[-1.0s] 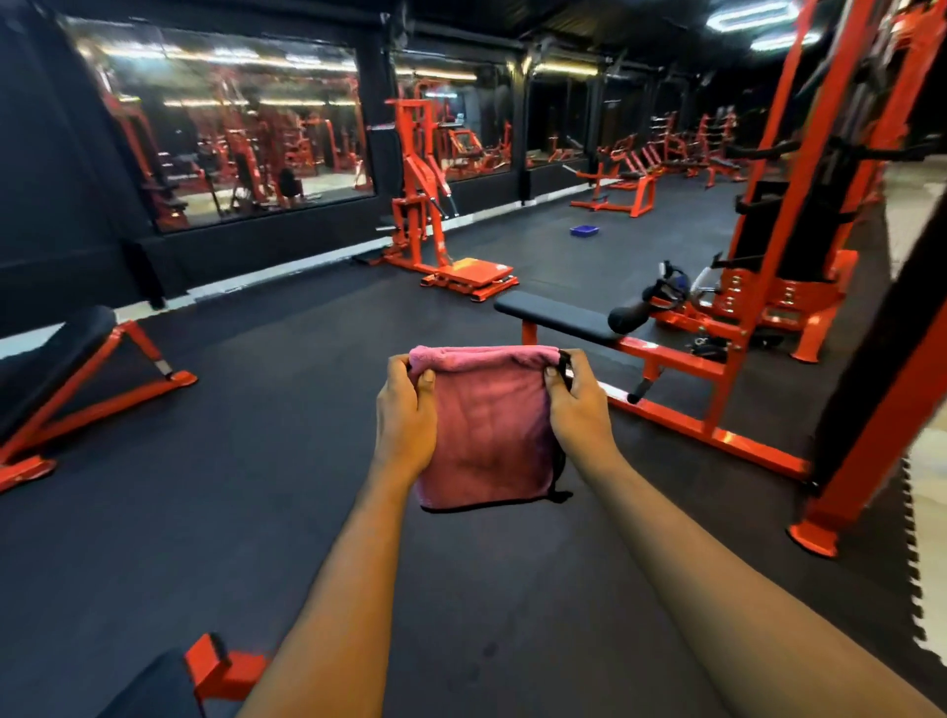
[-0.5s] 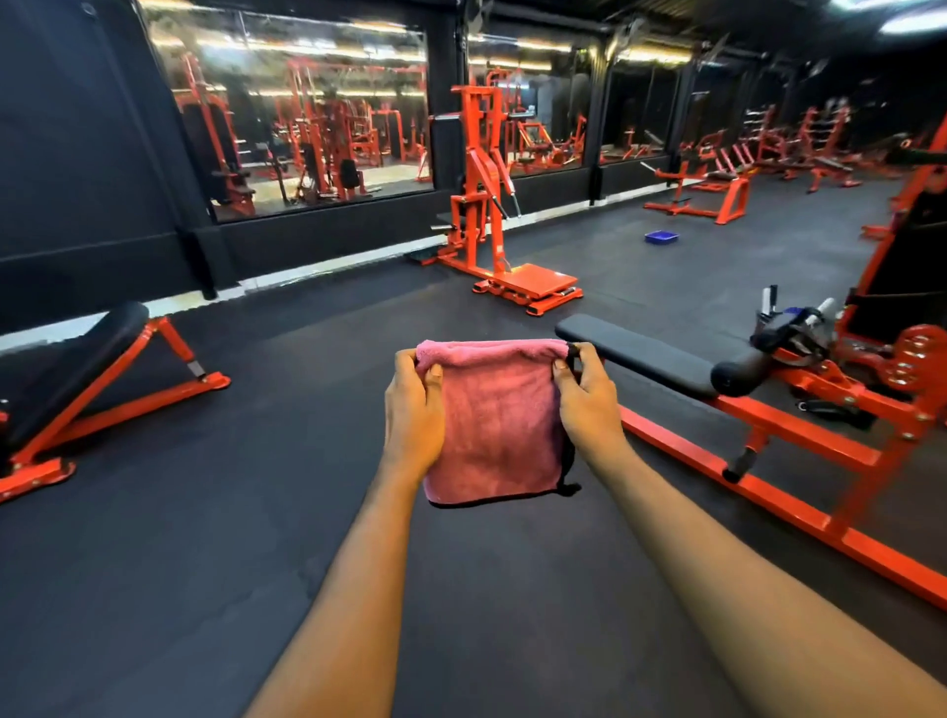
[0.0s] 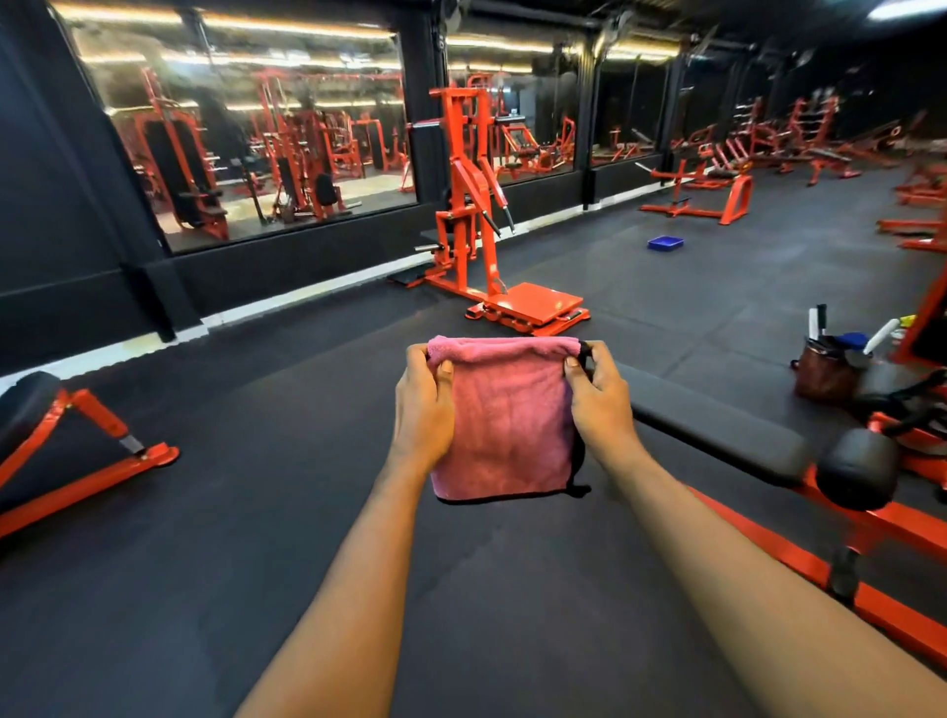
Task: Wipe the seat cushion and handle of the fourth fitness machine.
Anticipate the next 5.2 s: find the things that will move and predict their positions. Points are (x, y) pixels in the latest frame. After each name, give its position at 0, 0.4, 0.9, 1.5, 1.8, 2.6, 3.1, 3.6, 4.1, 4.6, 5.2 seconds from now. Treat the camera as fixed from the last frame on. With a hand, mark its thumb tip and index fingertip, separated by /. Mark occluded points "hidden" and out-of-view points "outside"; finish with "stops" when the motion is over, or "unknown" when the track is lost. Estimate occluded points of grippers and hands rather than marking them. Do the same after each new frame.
pink cloth with black trim: (505, 417) (497, 289) (498, 236) (549, 208) (575, 195) (645, 172) (678, 164) (712, 156) (725, 153) (734, 149) (719, 151)
left hand: (443, 362)/(442, 359) (459, 254)/(458, 252) (476, 209)/(477, 206) (536, 187)/(537, 186) (563, 179)/(564, 177) (637, 158)/(638, 158) (671, 151)/(671, 151) (705, 145)/(705, 145) (718, 143)/(717, 143) (726, 141)/(726, 142) (710, 145)/(710, 145)
right hand: (568, 361)/(562, 358) (533, 257)/(529, 249) (529, 218)/(527, 215) (574, 194)/(573, 192) (598, 184)/(596, 183) (666, 163)/(664, 162) (697, 155)/(695, 154) (729, 148)/(728, 148) (741, 144)/(740, 144) (747, 143)/(746, 142) (728, 146)/(727, 145)

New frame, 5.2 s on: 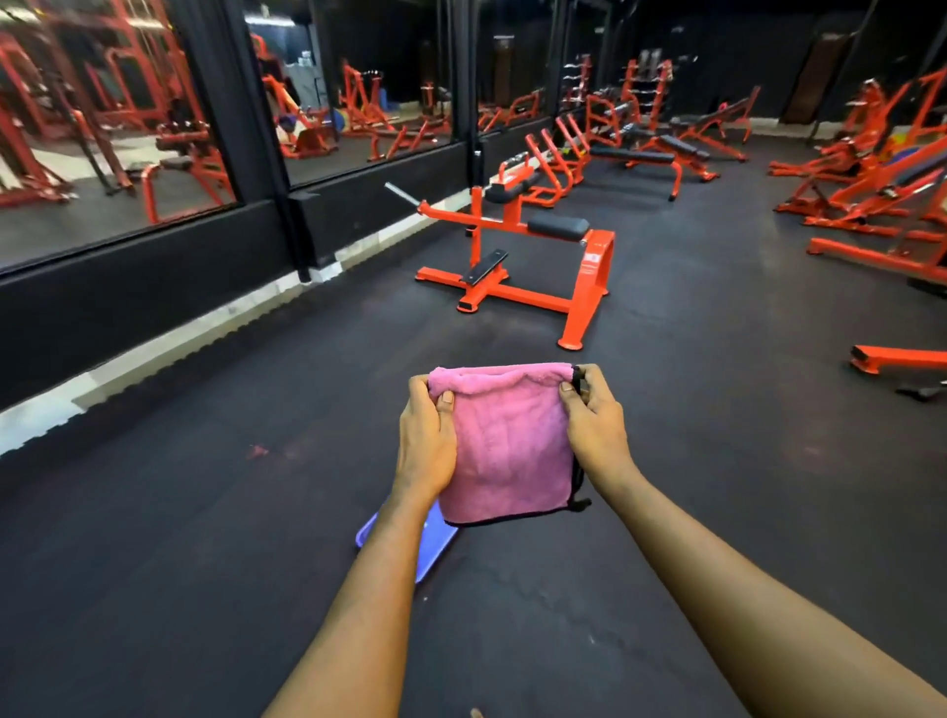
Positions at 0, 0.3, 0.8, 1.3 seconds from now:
pink cloth with black trim: (506, 443) (441, 354) (395, 381) (414, 466)
left hand: (442, 393)/(442, 390) (388, 325)/(385, 325) (358, 384)/(355, 387) (386, 476)/(382, 481)
right hand: (563, 391)/(557, 388) (476, 316)/(472, 313) (410, 357)/(408, 356) (419, 448)/(418, 445)

